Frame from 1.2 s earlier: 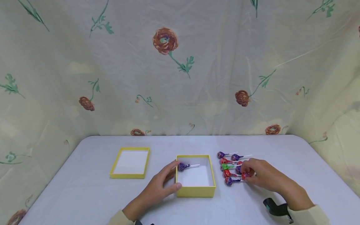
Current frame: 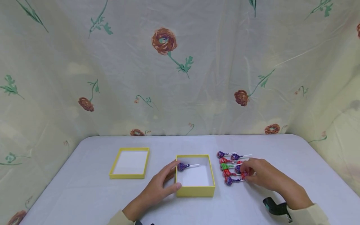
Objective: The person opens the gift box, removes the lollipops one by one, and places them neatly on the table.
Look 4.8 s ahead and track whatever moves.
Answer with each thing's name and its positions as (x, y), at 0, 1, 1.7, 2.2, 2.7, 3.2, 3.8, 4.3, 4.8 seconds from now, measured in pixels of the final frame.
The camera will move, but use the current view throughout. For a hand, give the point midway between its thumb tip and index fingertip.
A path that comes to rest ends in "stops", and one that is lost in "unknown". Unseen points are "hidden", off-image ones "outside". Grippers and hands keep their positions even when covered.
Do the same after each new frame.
right hand: (242, 173) (241, 171) (230, 165) (209, 158) (191, 157) (185, 160) (185, 163) (184, 165) (186, 169)

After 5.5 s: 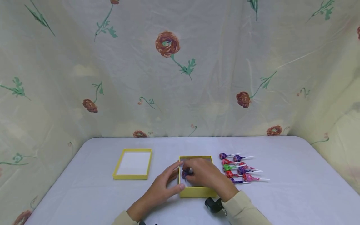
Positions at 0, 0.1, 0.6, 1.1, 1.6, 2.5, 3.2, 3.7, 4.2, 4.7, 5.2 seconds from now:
purple-wrapped lollipop: (187, 174) (188, 174) (189, 169) (192, 163) (194, 164) (230, 174) (249, 180) (253, 185) stops
right hand: (188, 170) (188, 170) (188, 165) (192, 161) (193, 161) (226, 170) (243, 177) (247, 181) stops

